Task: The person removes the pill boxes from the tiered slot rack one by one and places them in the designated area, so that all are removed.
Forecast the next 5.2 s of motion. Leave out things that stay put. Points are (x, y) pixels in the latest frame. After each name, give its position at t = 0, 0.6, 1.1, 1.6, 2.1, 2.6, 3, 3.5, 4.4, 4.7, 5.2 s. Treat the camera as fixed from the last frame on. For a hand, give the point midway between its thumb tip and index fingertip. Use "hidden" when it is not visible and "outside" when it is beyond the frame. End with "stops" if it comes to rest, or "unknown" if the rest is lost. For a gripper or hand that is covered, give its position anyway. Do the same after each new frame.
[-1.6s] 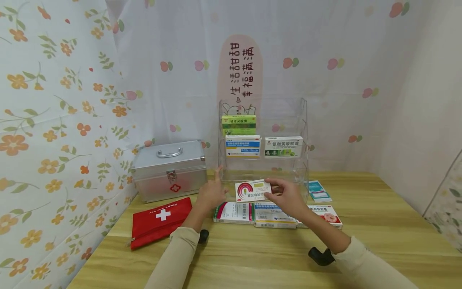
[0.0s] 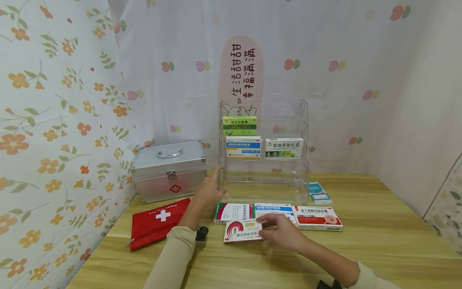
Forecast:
white pill box with red arcs: (243, 231) (237, 232) (233, 231) stops
right hand: (259, 228) (254, 234) (250, 235) (250, 234) (250, 234) (253, 232) (257, 228) (266, 213) (285, 186) (288, 180) (290, 168)

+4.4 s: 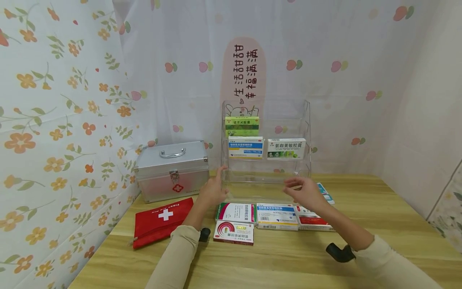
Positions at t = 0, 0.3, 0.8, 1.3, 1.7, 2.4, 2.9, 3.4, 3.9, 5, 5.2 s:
white and green pill box: (286, 149) (286, 149) (286, 149) (286, 149) (286, 149) (286, 149) (282, 149) (280, 149) (282, 146) (284, 132) (287, 137)
right hand: (287, 186) (290, 180) (292, 168) (291, 155) (292, 150) (294, 150) (292, 152) (294, 152) (296, 149) (300, 137) (301, 140)

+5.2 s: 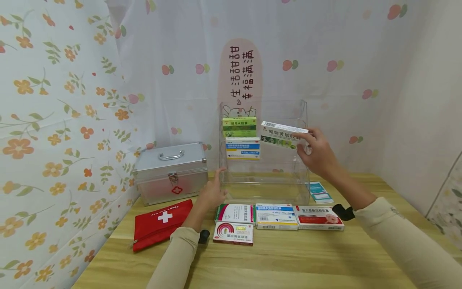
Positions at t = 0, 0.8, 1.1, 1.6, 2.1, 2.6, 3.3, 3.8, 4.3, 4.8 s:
white and green pill box: (284, 136) (282, 156) (279, 175) (278, 200) (284, 223) (287, 238) (281, 239) stops
right hand: (298, 140) (299, 159) (296, 175) (297, 196) (301, 217) (304, 230) (300, 235) (297, 237) (299, 238) (297, 228)

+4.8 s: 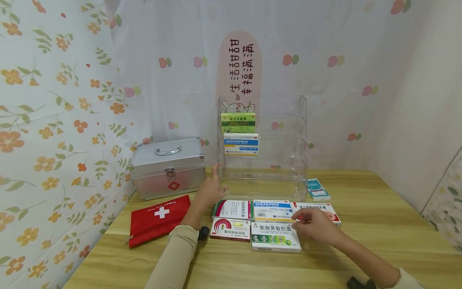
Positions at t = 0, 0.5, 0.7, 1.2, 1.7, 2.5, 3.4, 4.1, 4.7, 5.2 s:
right hand: (294, 225) (289, 217) (285, 211) (281, 199) (279, 185) (274, 165) (261, 151) (257, 148) (254, 147) (251, 146)

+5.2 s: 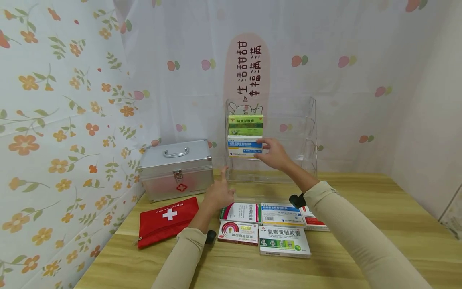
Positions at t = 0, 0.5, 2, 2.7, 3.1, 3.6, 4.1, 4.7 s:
white, blue and yellow pill box: (245, 147) (246, 147) (255, 142) (264, 149) (268, 157) (277, 165) (286, 173) (297, 186)
right hand: (258, 148) (257, 150) (270, 146) (280, 152) (286, 161) (296, 170) (308, 180) (319, 191)

